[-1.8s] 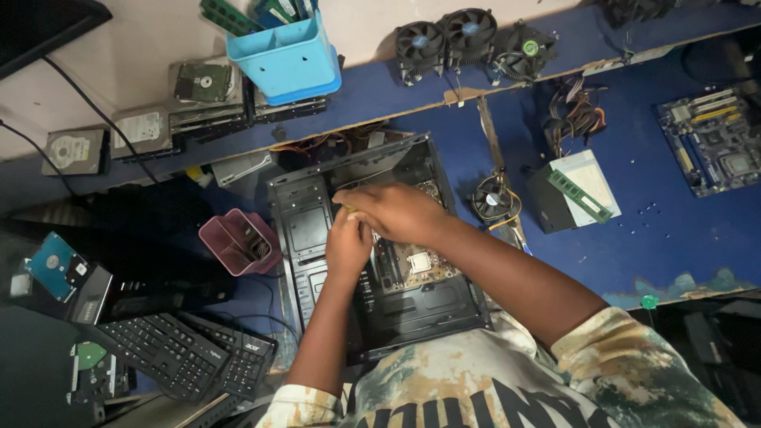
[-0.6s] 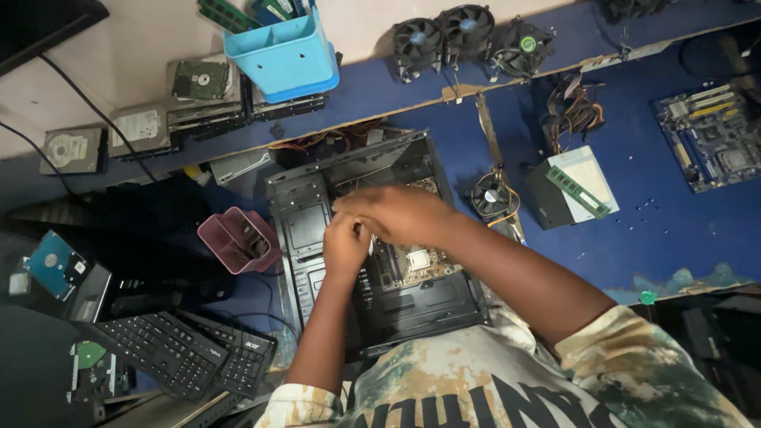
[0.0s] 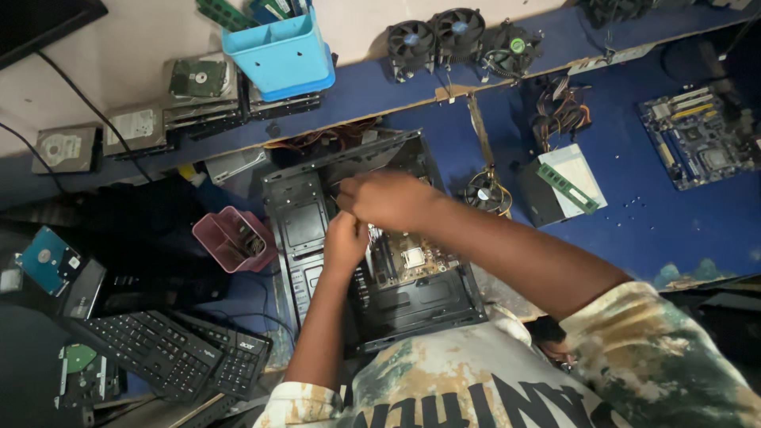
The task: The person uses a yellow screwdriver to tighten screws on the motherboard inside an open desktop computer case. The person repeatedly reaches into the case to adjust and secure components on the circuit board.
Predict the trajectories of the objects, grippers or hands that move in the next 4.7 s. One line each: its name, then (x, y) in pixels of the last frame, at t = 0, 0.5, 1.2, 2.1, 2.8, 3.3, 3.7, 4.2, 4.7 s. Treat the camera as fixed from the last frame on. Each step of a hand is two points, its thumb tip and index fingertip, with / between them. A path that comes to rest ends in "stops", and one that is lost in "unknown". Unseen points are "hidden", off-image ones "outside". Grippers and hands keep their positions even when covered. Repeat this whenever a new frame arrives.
right hand: (358, 213)/(355, 206) (363, 209)/(364, 202) (353, 221)/(349, 215) (361, 230)/(346, 212) (356, 214)/(351, 197) (356, 227)/(342, 217) (359, 227)/(337, 205) (356, 230)/(340, 216) (357, 225)/(342, 209)

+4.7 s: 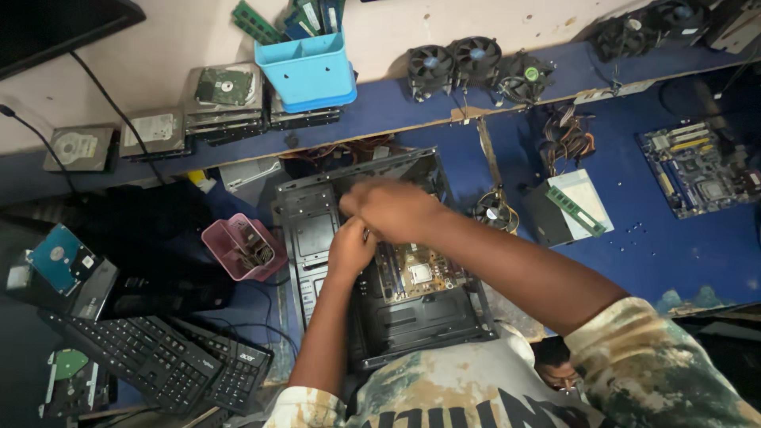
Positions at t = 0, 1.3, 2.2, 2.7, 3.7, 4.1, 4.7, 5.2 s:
yellow screwdriver: hidden (302, 290) (355, 325) (360, 302) (366, 204) (366, 184) (362, 180) (361, 179)
left hand: (374, 231)/(371, 224) (360, 269)/(358, 260) (401, 303)/(400, 291) (394, 288)/(392, 280) (377, 219)/(375, 211) (373, 205)/(366, 202) stops
right hand: (368, 229)/(355, 213) (411, 264)/(405, 233) (544, 277)/(534, 275) (602, 255)/(602, 261) (390, 223)/(376, 170) (367, 187)/(355, 164) stops

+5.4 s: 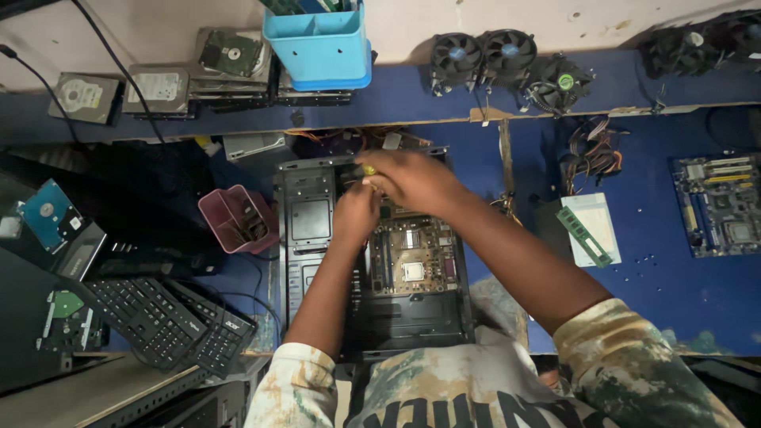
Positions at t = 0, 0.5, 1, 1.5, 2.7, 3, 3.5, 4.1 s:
yellow screwdriver: (370, 172) (368, 178) (366, 176) (367, 189) hidden hidden hidden hidden
right hand: (369, 182)/(360, 157) (372, 186)/(358, 163) (371, 184)/(357, 163) (371, 197)/(351, 174) (377, 196)/(369, 186) (374, 194)/(364, 185) (376, 198)/(364, 180) (368, 192)/(359, 168)

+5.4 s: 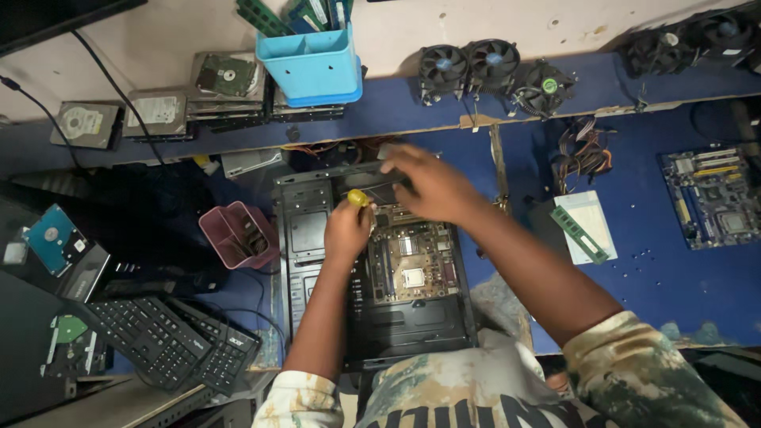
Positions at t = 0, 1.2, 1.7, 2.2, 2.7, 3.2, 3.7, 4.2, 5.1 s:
yellow screwdriver: (359, 200) (321, 270) (324, 271) (324, 272) (323, 272) (359, 204) (413, 181) (415, 177) (448, 173)
left hand: (370, 207)/(368, 201) (355, 268)/(352, 265) (357, 267)/(354, 264) (357, 269)/(353, 265) (355, 266)/(353, 262) (384, 213)/(385, 208) (426, 196)/(426, 191) (427, 192)/(426, 187) (446, 193)/(444, 183)
right hand: (398, 189)/(387, 169) (377, 218)/(378, 215) (382, 217)/(382, 217) (378, 218)/(379, 215) (367, 218)/(370, 216) (426, 299)/(423, 292) (431, 300)/(431, 295) (429, 301)/(429, 295) (438, 176)/(456, 166)

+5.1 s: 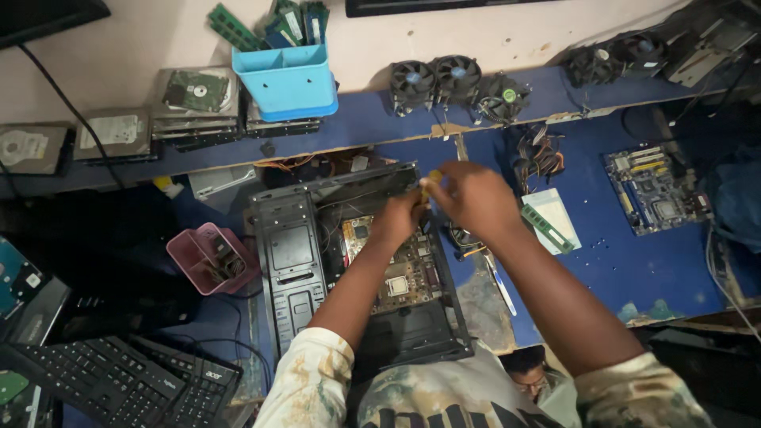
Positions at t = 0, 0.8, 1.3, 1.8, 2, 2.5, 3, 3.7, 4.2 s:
right hand: (427, 185)/(442, 175) (427, 195)/(449, 194) (431, 202)/(435, 197) (427, 207)/(427, 197) (429, 206)/(425, 200) (429, 203)/(427, 198) (421, 209)/(425, 194) (430, 207)/(433, 197) (432, 205)/(421, 200)

